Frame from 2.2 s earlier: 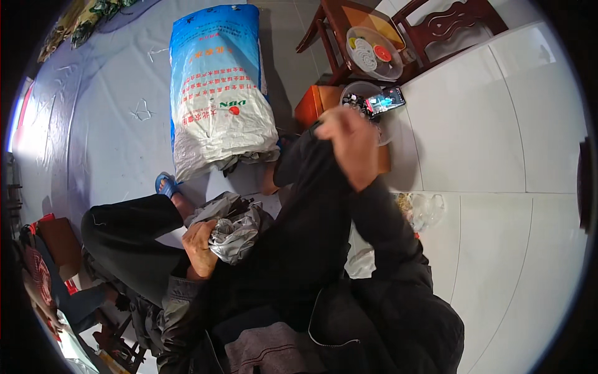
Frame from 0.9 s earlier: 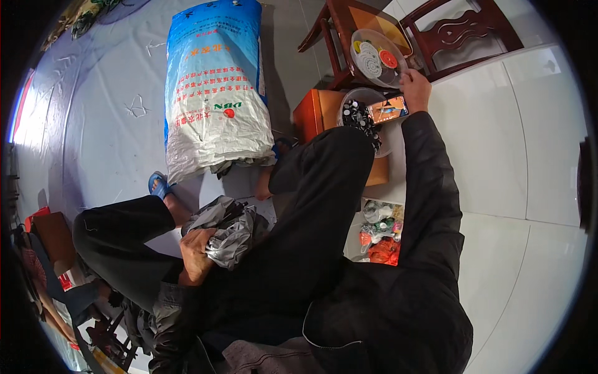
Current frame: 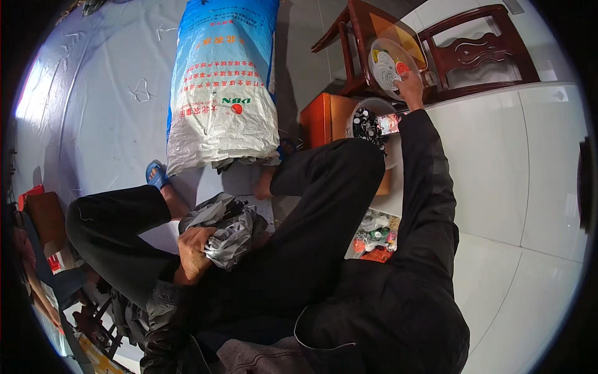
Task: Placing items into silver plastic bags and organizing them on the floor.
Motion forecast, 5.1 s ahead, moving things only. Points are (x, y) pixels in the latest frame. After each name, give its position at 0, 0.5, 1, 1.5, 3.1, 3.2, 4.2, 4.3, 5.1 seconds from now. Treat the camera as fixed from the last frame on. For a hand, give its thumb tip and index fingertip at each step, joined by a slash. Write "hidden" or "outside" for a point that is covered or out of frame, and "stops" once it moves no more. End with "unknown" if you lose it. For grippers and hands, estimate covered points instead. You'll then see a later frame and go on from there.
right hand: (396, 80)/(400, 76) (402, 78)/(404, 75) (417, 77)/(418, 70) (427, 83)/(425, 83) (400, 75)/(403, 74) (401, 74)/(404, 73) (413, 66)/(419, 67) (412, 67)/(419, 70) (407, 69)/(417, 79)

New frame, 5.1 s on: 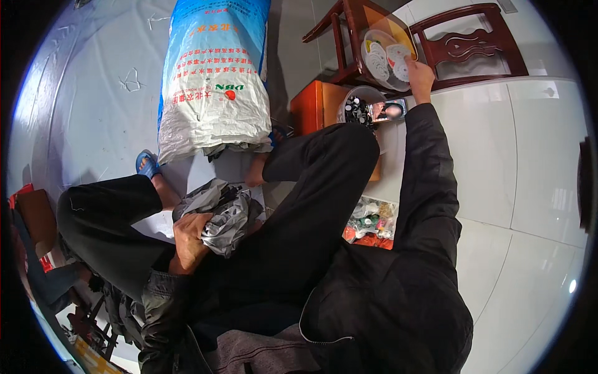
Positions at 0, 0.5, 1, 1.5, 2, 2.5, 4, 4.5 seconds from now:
silver-grey folding umbrella: (220, 217) (219, 217) (223, 220) (201, 229) (196, 234) (201, 234) stops
white perforated plastic disc: (400, 64) (403, 69) (273, 122) (189, 197) (183, 201) (199, 210) hidden hidden
left hand: (217, 228)/(211, 217) (218, 229)/(212, 217) (215, 232)/(211, 216) (200, 229)/(188, 214) (196, 230)/(184, 218) (206, 233)/(193, 218) (198, 223)/(190, 213) (198, 226)/(190, 217)
right hand: (398, 60)/(407, 69) (406, 60)/(407, 69) (283, 110)/(277, 103) (196, 190)/(195, 183) (196, 197)/(194, 191) (206, 201)/(203, 198) (202, 215)/(203, 208) (202, 215)/(202, 209)

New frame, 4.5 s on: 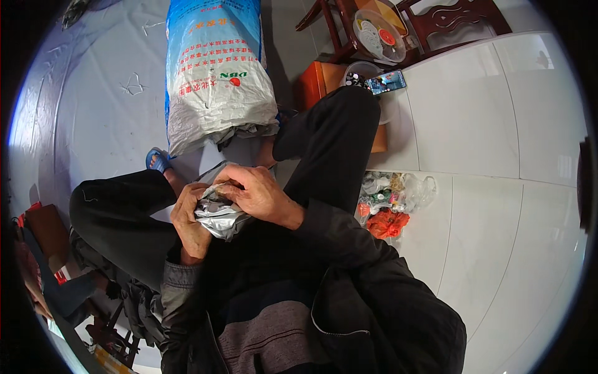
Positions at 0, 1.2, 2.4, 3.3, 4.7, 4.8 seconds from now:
silver-grey folding umbrella: (221, 204) (217, 203) (216, 204) (225, 200) (217, 217) (217, 218)
left hand: (216, 202)/(209, 192) (214, 200)/(204, 188) (212, 200)/(202, 190) (217, 209)/(208, 193) (223, 249)/(225, 227) (221, 249)/(223, 229)
right hand: (220, 188)/(220, 182) (218, 190)/(216, 184) (215, 191)/(214, 184) (215, 161)/(221, 165) (214, 163)/(214, 160) (218, 156)/(220, 152)

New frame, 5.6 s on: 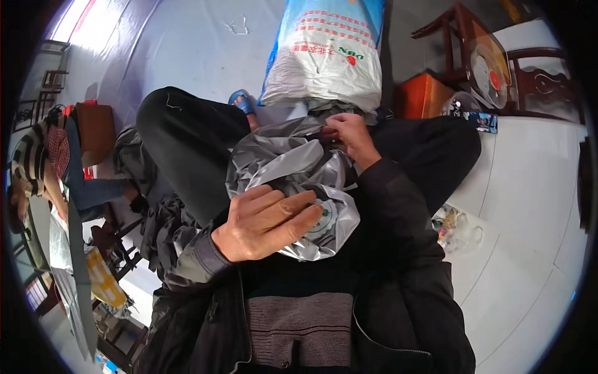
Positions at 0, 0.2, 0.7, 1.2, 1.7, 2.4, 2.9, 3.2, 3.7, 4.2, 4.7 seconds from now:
silver-grey folding umbrella: (293, 182) (294, 185) (275, 171) (297, 162) (314, 134) (320, 138) (317, 146) (326, 155) (332, 165) (328, 170) (308, 156)
white perforated plastic disc: (320, 218) (318, 215) (281, 196) (322, 206) hidden hidden hidden hidden hidden hidden hidden
left hand: (298, 220)/(315, 205) (295, 222)/(314, 203) (269, 205)/(288, 182) (298, 212)/(324, 198) (292, 188)/(311, 174) (297, 186)/(314, 174) (299, 191)/(316, 180) (306, 201)/(320, 186) (312, 216)/(323, 199) (300, 222)/(307, 206) (282, 208)/(285, 195)
right hand: (323, 121)/(321, 122) (333, 125)/(331, 127) (320, 141)/(324, 140) (324, 112)/(323, 108) (347, 92)/(344, 85) (368, 92)/(363, 86) (368, 94)/(366, 90) (377, 97)/(371, 92) (373, 105)/(366, 96) (370, 101)/(360, 99) (349, 98)/(342, 95)

